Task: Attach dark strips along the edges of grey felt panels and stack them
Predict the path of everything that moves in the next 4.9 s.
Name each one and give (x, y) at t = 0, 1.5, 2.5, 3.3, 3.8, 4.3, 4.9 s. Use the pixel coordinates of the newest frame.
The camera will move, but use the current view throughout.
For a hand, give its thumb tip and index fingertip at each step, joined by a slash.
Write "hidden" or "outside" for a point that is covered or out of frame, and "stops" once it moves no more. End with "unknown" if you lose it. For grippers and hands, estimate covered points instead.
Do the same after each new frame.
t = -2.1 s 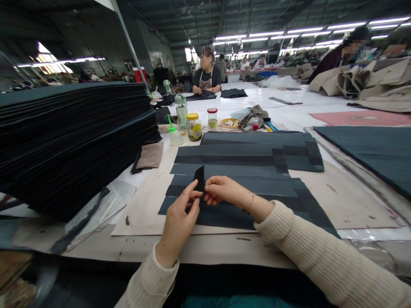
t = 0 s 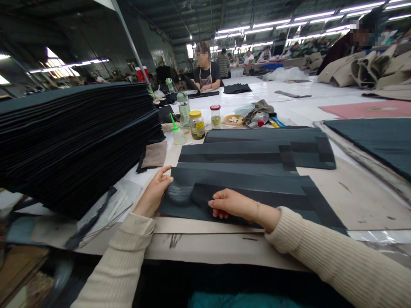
grey felt panel: (252, 197) (256, 201) (260, 199) (264, 197) (265, 196) (258, 196) (258, 196)
long dark strip: (254, 197) (257, 196) (259, 197) (260, 198) (260, 198) (255, 197) (309, 193)
left hand: (176, 177)/(173, 166) (176, 193)/(173, 184) (183, 188)/(183, 190) (181, 187)/(183, 187) (180, 186)/(176, 196) (200, 197)/(200, 183) (203, 202)/(199, 183)
right hand: (210, 201)/(216, 208) (222, 196)/(228, 204) (222, 197)/(228, 205) (223, 197)/(229, 206) (223, 197)/(229, 205) (224, 192)/(229, 200) (390, 182)/(394, 188)

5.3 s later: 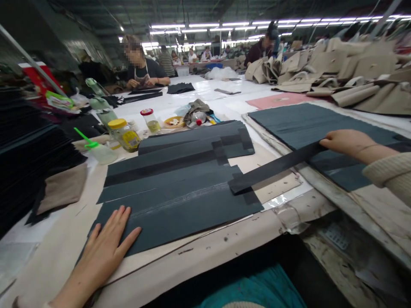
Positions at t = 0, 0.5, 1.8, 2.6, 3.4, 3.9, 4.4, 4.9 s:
long dark strip: (273, 168) (266, 172) (260, 162) (259, 170) (260, 169) (258, 163) (258, 154) (258, 153)
left hand: (132, 233)/(130, 210) (143, 221)/(140, 197) (247, 212)/(248, 212) (246, 212)/(248, 209) (246, 211)/(248, 204) stops
right hand: (322, 142)/(332, 148) (307, 140)/(311, 134) (253, 181)/(254, 185) (252, 191)/(246, 190) (253, 190)/(244, 190) (243, 168)/(237, 168) (237, 162)/(234, 162) (247, 169)/(243, 169)

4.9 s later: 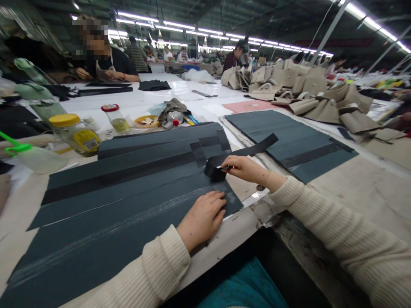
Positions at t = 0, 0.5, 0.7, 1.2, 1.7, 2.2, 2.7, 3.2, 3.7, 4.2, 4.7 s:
long dark strip: (235, 154) (230, 158) (229, 159) (229, 159) (229, 158) (230, 158) (229, 159) (228, 159) (231, 160) stops
left hand: (224, 212)/(228, 205) (225, 211)/(229, 206) (225, 211)/(229, 205) (224, 210)/(228, 198) (224, 209)/(226, 194) (224, 210)/(225, 194) (223, 210)/(224, 195) (222, 210)/(224, 199) (225, 212)/(232, 203) (224, 211)/(232, 203) (205, 183)/(206, 179)
right hand: (225, 170)/(221, 171) (237, 193)/(228, 193) (236, 196)/(230, 195) (236, 194)/(232, 193) (236, 190)/(230, 187) (235, 194)/(230, 191) (235, 195)/(231, 193) (233, 195)/(230, 194) (242, 204)/(233, 200) (223, 190)/(221, 189) (220, 190)/(215, 182)

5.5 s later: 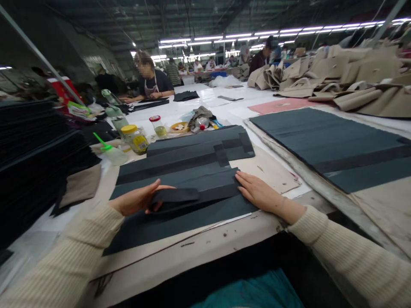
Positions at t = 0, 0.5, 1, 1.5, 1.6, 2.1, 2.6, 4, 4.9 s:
grey felt panel: (191, 205) (191, 205) (191, 205) (191, 205) (191, 205) (191, 205) (191, 205) (179, 202) (175, 204)
long dark strip: (189, 197) (181, 205) (181, 206) (176, 207) (176, 207) (176, 207) (176, 207) (175, 201) (173, 201)
left hand: (163, 180)/(175, 192) (110, 212)/(120, 204) (107, 222)/(108, 202) (218, 210)/(217, 190) (227, 213)/(223, 191) (111, 233)/(109, 216) (78, 231)/(89, 220) (129, 193)/(134, 180) (122, 184)/(130, 175)
right hand: (240, 189)/(236, 178) (241, 191)/(235, 177) (242, 192)/(236, 177) (235, 197)/(228, 178) (233, 204)/(225, 184) (235, 207)/(226, 186) (107, 268)/(117, 258) (159, 192)/(163, 194) (161, 192)/(164, 198)

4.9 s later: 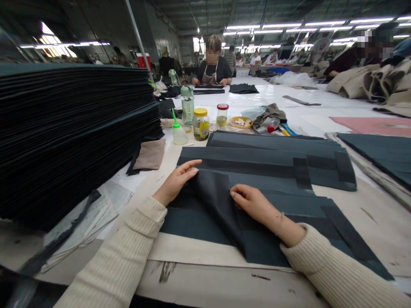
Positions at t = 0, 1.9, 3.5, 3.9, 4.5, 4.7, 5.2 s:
grey felt panel: (260, 221) (253, 227) (253, 227) hidden hidden hidden hidden
long dark strip: (260, 216) (249, 221) (249, 221) hidden hidden hidden hidden
grey felt panel: (244, 169) (239, 172) (246, 152) (256, 226) (266, 235) (267, 233) (272, 232)
long dark strip: (239, 167) (234, 166) (242, 148) (253, 224) (260, 234) (264, 232) (271, 230)
left hand: (197, 170)/(201, 162) (179, 190)/(175, 186) (169, 151)/(163, 143) (174, 214)/(169, 196) (172, 223)/(163, 189) (192, 230)/(188, 197) (209, 246)/(223, 230)
right hand: (232, 193)/(231, 200) (331, 204)/(327, 195) (388, 157)/(369, 151) (361, 242)/(355, 210) (208, 235)/(202, 222) (201, 218)/(204, 203) (225, 217)/(234, 224)

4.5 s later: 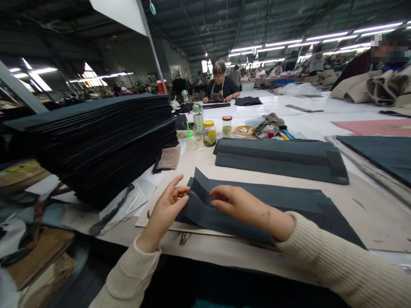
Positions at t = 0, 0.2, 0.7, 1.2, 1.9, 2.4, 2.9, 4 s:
grey felt panel: (258, 210) (260, 209) (265, 211) (262, 210) (273, 211) (272, 211) (273, 211) (265, 209)
long dark strip: (254, 209) (256, 208) (263, 208) (261, 208) (272, 209) stops
left hand: (189, 196)/(182, 176) (203, 200)/(199, 180) (215, 218)/(225, 206) (208, 197)/(211, 197) (223, 213)/(227, 206) (221, 185)/(222, 189) (211, 185)/(210, 193) (191, 175)/(192, 184)
right hand: (213, 204)/(210, 198) (209, 193)/(211, 187) (228, 198)/(234, 202) (230, 195)/(228, 201) (232, 199)/(235, 202) (232, 196)/(223, 191) (213, 201)/(212, 192) (221, 214)/(223, 216)

